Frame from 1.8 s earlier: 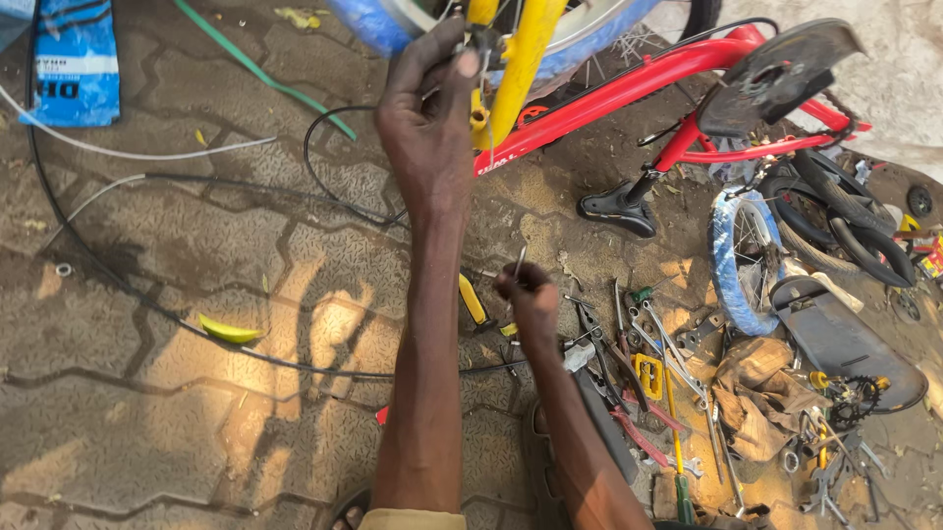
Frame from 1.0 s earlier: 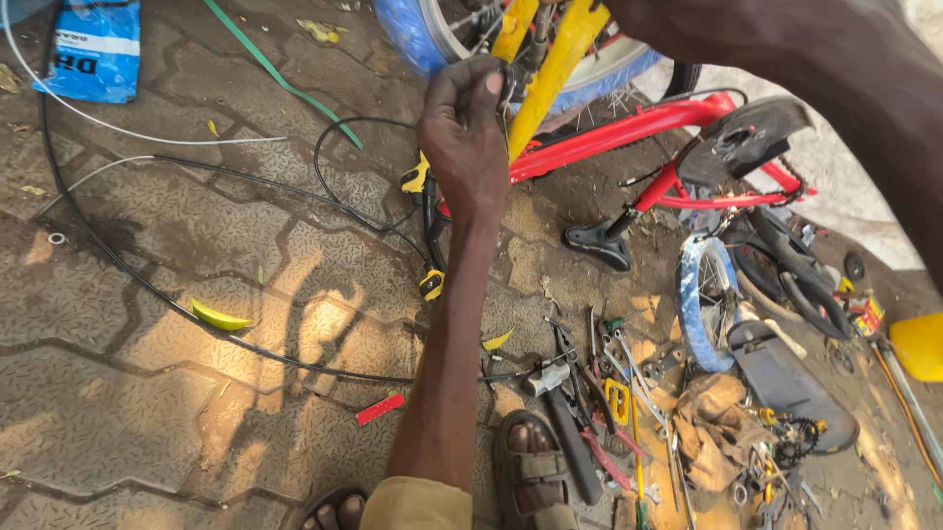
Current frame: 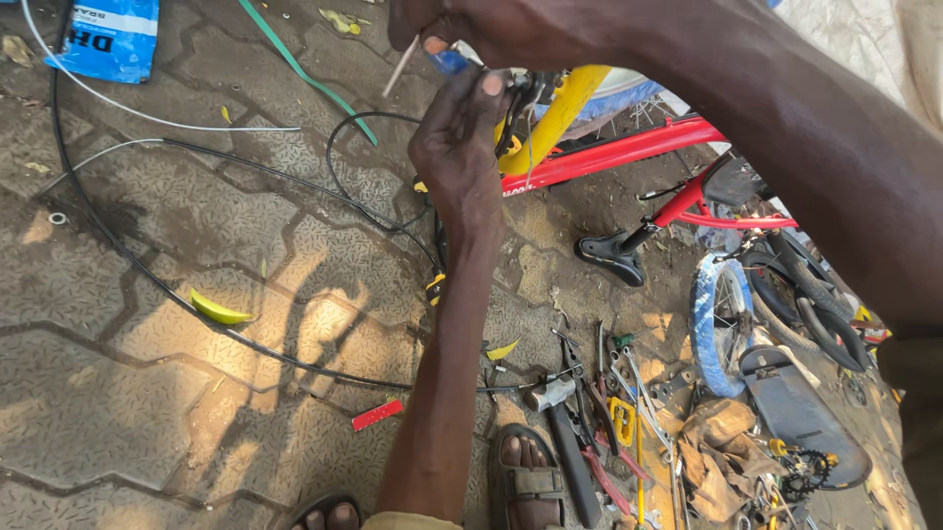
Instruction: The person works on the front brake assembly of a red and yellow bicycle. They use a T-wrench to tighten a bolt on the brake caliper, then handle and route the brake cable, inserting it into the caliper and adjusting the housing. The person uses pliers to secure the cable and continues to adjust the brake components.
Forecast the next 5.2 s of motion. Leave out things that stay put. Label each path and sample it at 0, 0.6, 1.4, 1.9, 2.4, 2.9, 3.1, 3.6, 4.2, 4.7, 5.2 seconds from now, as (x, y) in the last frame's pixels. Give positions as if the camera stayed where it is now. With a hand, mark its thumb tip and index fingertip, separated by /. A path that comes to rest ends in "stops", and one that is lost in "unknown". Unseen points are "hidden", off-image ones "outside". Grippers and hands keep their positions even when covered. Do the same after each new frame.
metal T-handle socket wrench: (405, 60) (396, 86) (403, 57) (429, 71) (437, 70) (448, 69) (432, 77) (448, 70) (434, 70) (432, 58) (439, 84)
left hand: (490, 82)/(483, 61) (486, 83)/(484, 68) (431, 52)/(427, 53) (441, 71)/(430, 29) (412, 104)/(423, 62) (421, 73)/(416, 27) (426, 85)/(406, 54) (436, 80)/(429, 38) (421, 80)/(412, 44) (423, 84)/(393, 33) (429, 107)/(402, 38)
right hand: (440, 27)/(408, 32) (400, 54)/(422, 41) (483, 102)/(438, 67) (446, 68)/(451, 57) (453, 174)/(416, 134) (453, 101)/(445, 64) (454, 131)/(437, 99) (473, 47)/(471, 25) (460, 128)/(458, 112) (430, 67)/(441, 32) (420, 71)/(432, 36)

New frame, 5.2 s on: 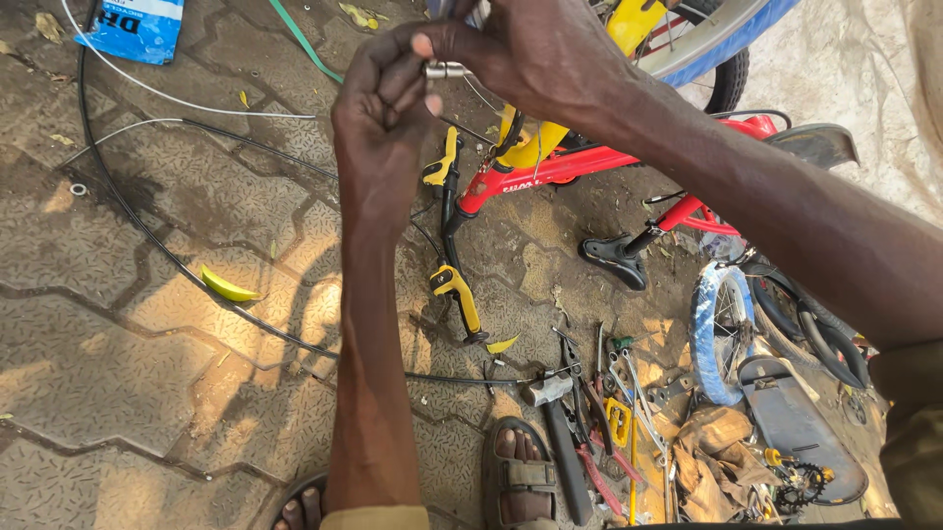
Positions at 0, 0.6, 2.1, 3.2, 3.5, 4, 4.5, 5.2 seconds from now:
metal T-handle socket wrench: (449, 69) (443, 55) (457, 62) (448, 55) (438, 47) (458, 63) (464, 58) (471, 53)
left hand: (439, 92)/(417, 25) (437, 68)/(422, 30) (444, 79)/(415, 32) (442, 74)/(433, 49) (420, 63)/(404, 44) (446, 78)/(438, 44) (415, 49)/(439, 81) outside/(455, 35)
right hand: (432, 55)/(444, 24) (451, 104)/(446, 89) (470, 162)/(443, 132) (473, 59)/(467, 41) (471, 115)/(446, 89) (472, 67)/(480, 45) (462, 85)/(454, 69) (632, 32)/(654, 14)

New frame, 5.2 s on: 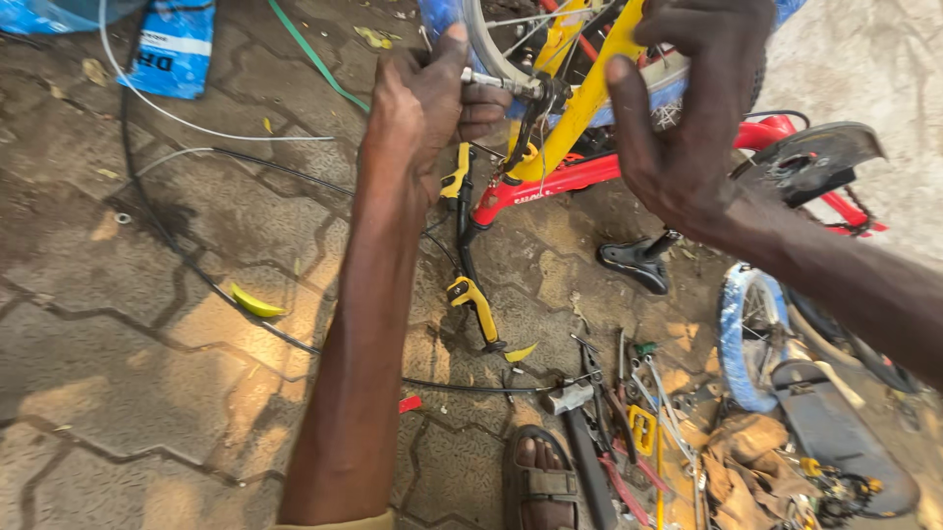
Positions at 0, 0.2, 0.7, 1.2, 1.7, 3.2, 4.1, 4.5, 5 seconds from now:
metal T-handle socket wrench: (480, 78) (477, 73) (502, 89) (488, 96) (490, 93) (503, 86) (463, 279) (527, 292) (536, 327)
red and yellow bicycle: (601, 169) (621, 161) (673, 165) (653, 146) (655, 136) (640, 154) (674, 160) stops
left hand: (452, 17)/(466, 61) (425, 8)/(462, 61) (436, 34)/(461, 74) (426, 52)/(445, 82) (433, 59)/(451, 63) (450, 41)/(456, 67) (474, 251)/(468, 282) (526, 246)/(507, 267) (538, 149)/(530, 152)
right hand: (630, 54)/(648, 38) (666, 50)/(680, 32) (641, 39)/(620, 39) (627, 40)/(602, 52) (636, 43)/(611, 63) (629, 55)/(604, 73) (576, 240)/(561, 247) (535, 308)/(527, 303) (538, 334)/(534, 325)

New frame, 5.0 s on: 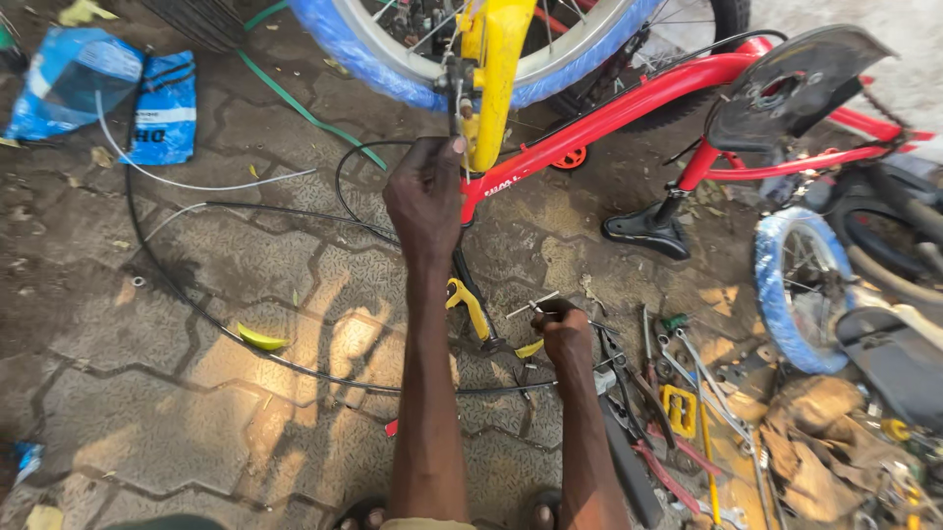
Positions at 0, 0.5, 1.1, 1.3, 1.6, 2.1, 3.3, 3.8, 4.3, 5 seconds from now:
metal T-handle socket wrench: (535, 306) (521, 308) (531, 310) (529, 310) (526, 314) (526, 313) (507, 311) stops
red and yellow bicycle: (597, 115) (597, 115) (597, 115) (582, 123) (573, 128) (574, 127) (562, 121) (540, 118) (540, 114) (548, 121)
short black brake cable with bare wire end: (302, 211) (302, 211) (302, 211) (302, 211) (302, 211) (302, 211) (302, 211) (319, 163) (340, 108) (292, 229)
left hand: (456, 138)/(457, 140) (442, 137)/(440, 147) (487, 154)/(472, 153) (492, 150)/(471, 155) (479, 145)/(462, 149) (481, 165)/(475, 159) (471, 165)/(472, 152) (445, 150)/(451, 153) (405, 113)/(385, 88) (519, 16)/(519, 32)
right hand: (540, 313)/(536, 304) (529, 322)/(529, 301) (523, 319)/(527, 301) (526, 320)/(529, 302) (528, 324)/(530, 305) (526, 323)/(531, 310) (466, 159)/(489, 119) (581, 39)/(618, 22) (549, 32)/(591, 11) (591, 71)/(609, 54)

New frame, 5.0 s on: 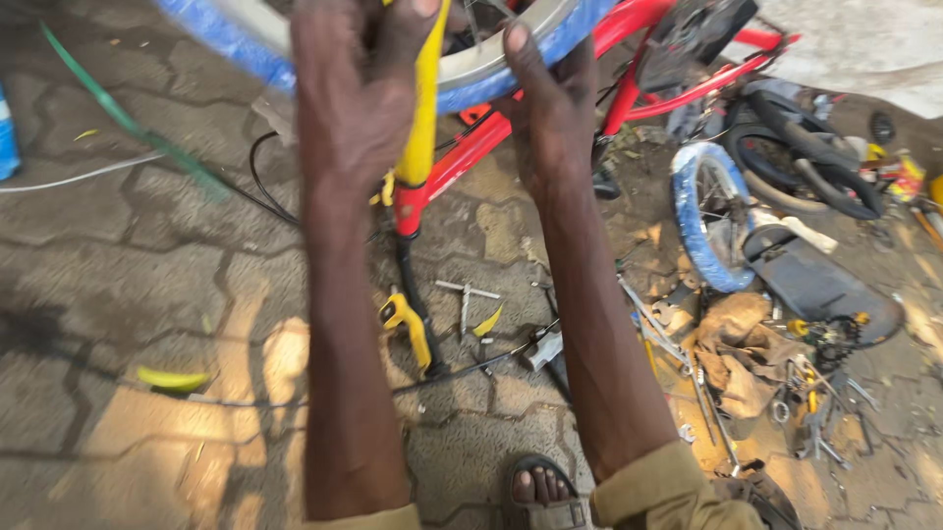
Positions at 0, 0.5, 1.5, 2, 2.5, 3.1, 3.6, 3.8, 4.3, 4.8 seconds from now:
red and yellow bicycle: (494, 130) (475, 166) (527, 173) (466, 196) (359, 225) stops
short black brake cable with bare wire end: (243, 194) (243, 194) (243, 194) (243, 194) (243, 194) (233, 269) (179, 271) (176, 276) (182, 274) (72, 307)
small metal cable ferrule: hidden hidden hidden hidden hidden hidden hidden hidden (506, 323) (408, 320)
right hand: (519, 38)/(534, 13) (498, 57)/(501, 39) (403, 197)/(428, 141) (414, 199)/(418, 135) (454, 183)/(450, 165) (481, 331)/(477, 319) (465, 335)/(468, 328) (477, 326)/(483, 321) (512, 298)/(515, 292) (409, 300)/(405, 277)

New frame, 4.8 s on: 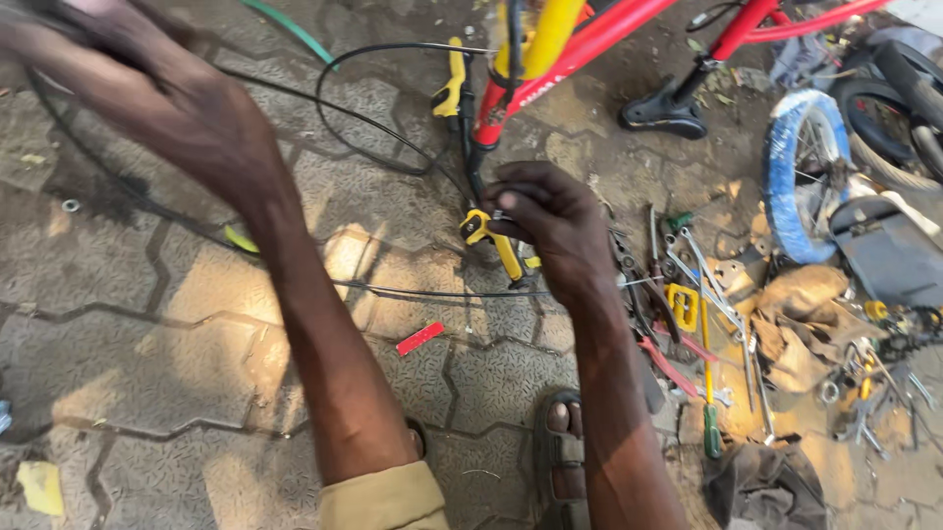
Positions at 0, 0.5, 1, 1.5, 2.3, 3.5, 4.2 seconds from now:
short black brake cable with bare wire end: (265, 82) (385, 109) (298, 65) (296, 87) (303, 93) stops
small metal cable ferrule: (498, 215) (474, 208) (436, 200) (430, 200) (428, 174) (339, 132) (358, 140)
small metal barrel adjuster: hidden hidden hidden (418, 202) (411, 171) (419, 140) (456, 146)
left hand: (135, 33)/(84, 4) (348, 95)/(381, 45) (307, 109)/(306, 107) (275, 136)/(313, 150) (369, 139)/(363, 144) (314, 122)/(318, 125) (333, 122)/(342, 128)
right hand: (504, 195)/(503, 172) (482, 189)/(475, 163) (441, 176)/(434, 157) (438, 179)/(427, 170) (451, 163)/(430, 170) (425, 158)/(433, 147) (429, 157)/(438, 134)

